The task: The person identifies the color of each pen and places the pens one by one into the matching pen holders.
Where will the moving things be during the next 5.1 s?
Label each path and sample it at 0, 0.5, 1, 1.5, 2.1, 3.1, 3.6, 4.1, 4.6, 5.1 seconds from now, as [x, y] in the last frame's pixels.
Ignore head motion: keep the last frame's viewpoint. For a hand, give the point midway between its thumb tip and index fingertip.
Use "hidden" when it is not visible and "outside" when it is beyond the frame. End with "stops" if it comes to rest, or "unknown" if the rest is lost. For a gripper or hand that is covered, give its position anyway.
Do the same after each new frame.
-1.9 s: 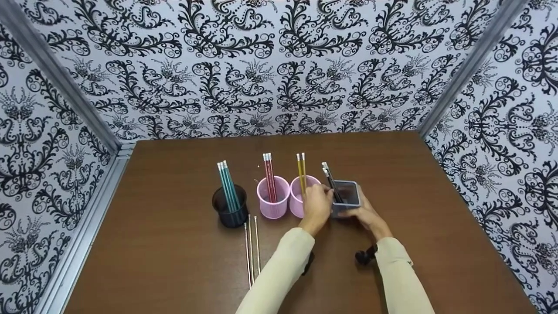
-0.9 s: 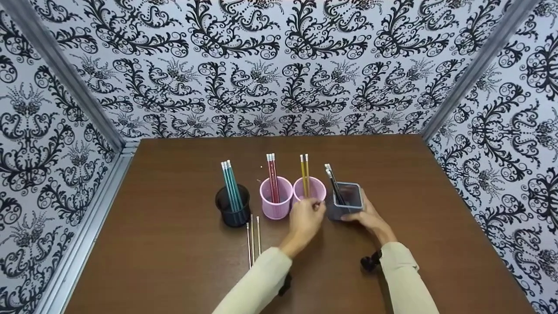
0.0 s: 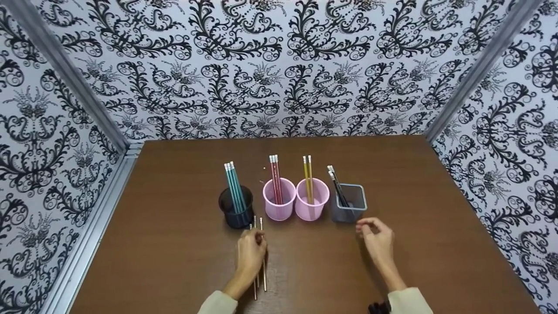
yellow pencil: [263, 255] [263, 255] [263, 255] [263, 255] [263, 254] [271, 252] [283, 223] [288, 177] [290, 159] [294, 162]
left hand: [265, 240] [263, 246] [265, 246] [266, 246] [265, 246] [273, 245] [283, 216] [287, 173] [287, 152] [292, 156]
right hand: [363, 225] [326, 223] [317, 210] [313, 201] stops

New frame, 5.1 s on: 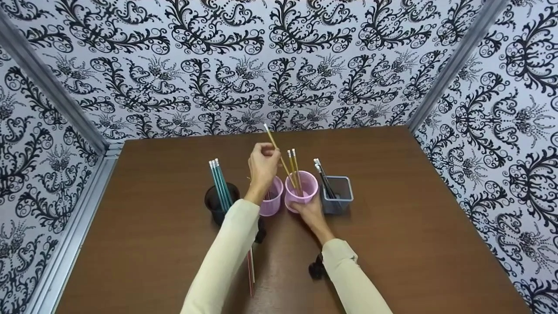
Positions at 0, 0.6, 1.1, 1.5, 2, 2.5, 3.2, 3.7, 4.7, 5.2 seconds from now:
yellow pencil: [280, 157] [285, 167] [293, 174] stops
yellow pencil: [252, 260] [252, 260] [252, 260] [252, 260] [252, 260] [252, 260] [252, 260] [249, 246] [264, 251] [277, 227]
left hand: [278, 150] [284, 165] [293, 175] [292, 178] [290, 179] [287, 195] [259, 229] [255, 234] [268, 238] [282, 216]

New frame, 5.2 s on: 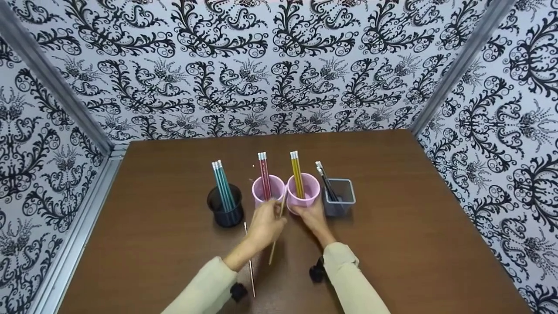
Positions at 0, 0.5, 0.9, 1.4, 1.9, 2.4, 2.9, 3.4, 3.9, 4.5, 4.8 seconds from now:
yellow pencil: [278, 227] [288, 198] [284, 169] [285, 164] [287, 171] [290, 174] stops
left hand: [284, 218] [289, 184] [285, 161] [281, 153] [287, 166] [290, 172] [292, 174] [290, 178] [281, 193] [251, 221] [248, 234]
right hand: [301, 197] [302, 196] [303, 198] [302, 197] [302, 198] [303, 198] [303, 199] [302, 198] [302, 199] [295, 222] [282, 216]

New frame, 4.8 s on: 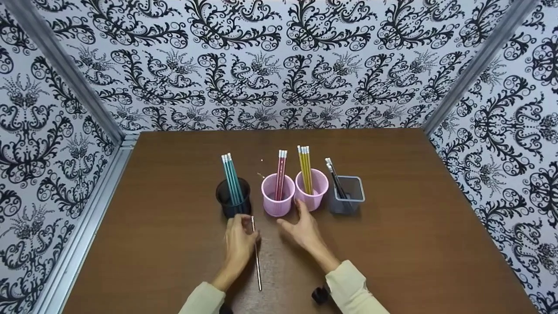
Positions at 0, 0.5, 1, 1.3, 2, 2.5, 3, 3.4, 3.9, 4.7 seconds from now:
red pencil: [256, 254] [256, 254] [255, 254] [254, 257] [251, 221] [254, 190] [256, 155] [258, 157] [262, 167] [268, 175]
left hand: [255, 227] [259, 239] [258, 239] [255, 240] [254, 207] [258, 177] [255, 144] [257, 143] [260, 156] [266, 168]
right hand: [289, 212] [281, 201] [276, 196] [275, 195] stops

